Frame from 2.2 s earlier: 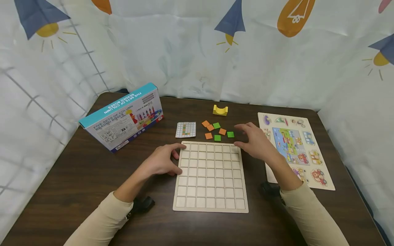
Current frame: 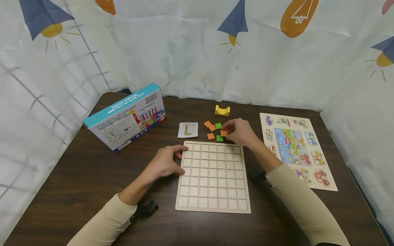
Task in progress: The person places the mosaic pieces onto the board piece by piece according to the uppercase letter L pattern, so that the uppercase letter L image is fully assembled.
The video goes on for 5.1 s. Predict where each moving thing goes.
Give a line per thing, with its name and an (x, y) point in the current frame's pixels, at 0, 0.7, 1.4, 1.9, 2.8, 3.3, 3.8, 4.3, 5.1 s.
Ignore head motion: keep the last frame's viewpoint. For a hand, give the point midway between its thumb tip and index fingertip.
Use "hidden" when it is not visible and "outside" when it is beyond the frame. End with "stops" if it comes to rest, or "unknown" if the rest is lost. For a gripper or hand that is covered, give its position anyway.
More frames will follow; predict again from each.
orange square mosaic tile: (223, 133) (221, 142) (214, 150) (207, 155) stops
right hand: (219, 134) (217, 144) (209, 152) (202, 156) (199, 157) (200, 157) (211, 147) (225, 135) (228, 135)

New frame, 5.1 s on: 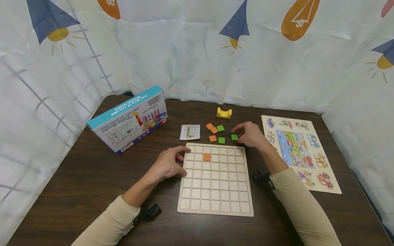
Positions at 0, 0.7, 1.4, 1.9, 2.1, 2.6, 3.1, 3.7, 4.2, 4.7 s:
green square mosaic tile: (235, 137) (233, 138) (225, 145) (215, 153) (212, 157) (208, 164) stops
right hand: (230, 137) (229, 138) (221, 147) (212, 155) (208, 159) (203, 167) (203, 168) (205, 163) (210, 150) (208, 139)

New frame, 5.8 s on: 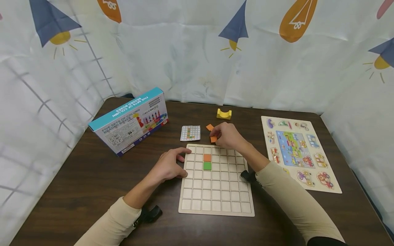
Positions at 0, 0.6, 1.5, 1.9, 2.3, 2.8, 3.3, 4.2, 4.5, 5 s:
orange square mosaic tile: (214, 139) (215, 144) (211, 161) (209, 169) (208, 173) stops
right hand: (209, 140) (210, 145) (206, 163) (204, 171) (204, 176) (203, 177) (208, 167) (218, 142) stops

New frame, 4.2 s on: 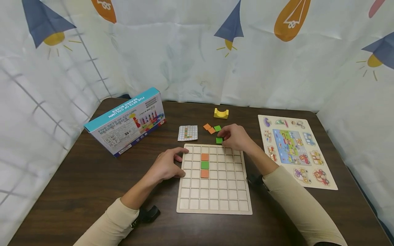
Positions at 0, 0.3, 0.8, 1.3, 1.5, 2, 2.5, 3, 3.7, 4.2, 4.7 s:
green square mosaic tile: (219, 141) (219, 141) (219, 140) (218, 141) (218, 143) (218, 148) (216, 158) (213, 166) (206, 179) (205, 182) (205, 183)
right hand: (215, 141) (214, 140) (214, 140) (214, 142) (213, 143) (214, 150) (211, 159) (209, 169) (201, 182) (199, 186) (199, 186)

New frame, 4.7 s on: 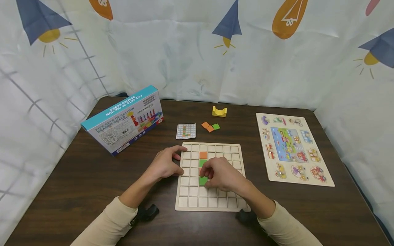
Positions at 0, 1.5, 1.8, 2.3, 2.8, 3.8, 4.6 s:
orange square mosaic tile: (205, 125) (205, 125) (204, 125) (203, 125) (205, 127) (208, 139) (210, 156)
right hand: (198, 184) (201, 125) (199, 125) (198, 125) (199, 129) (202, 141) (206, 158)

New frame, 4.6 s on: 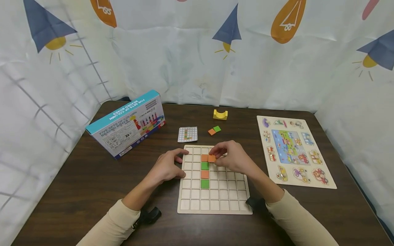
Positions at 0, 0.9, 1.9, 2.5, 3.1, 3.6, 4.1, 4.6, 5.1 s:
orange square mosaic tile: (212, 159) (209, 181) (205, 193) stops
right hand: (207, 161) (205, 185) (202, 196) (200, 195) (207, 161) (212, 133) stops

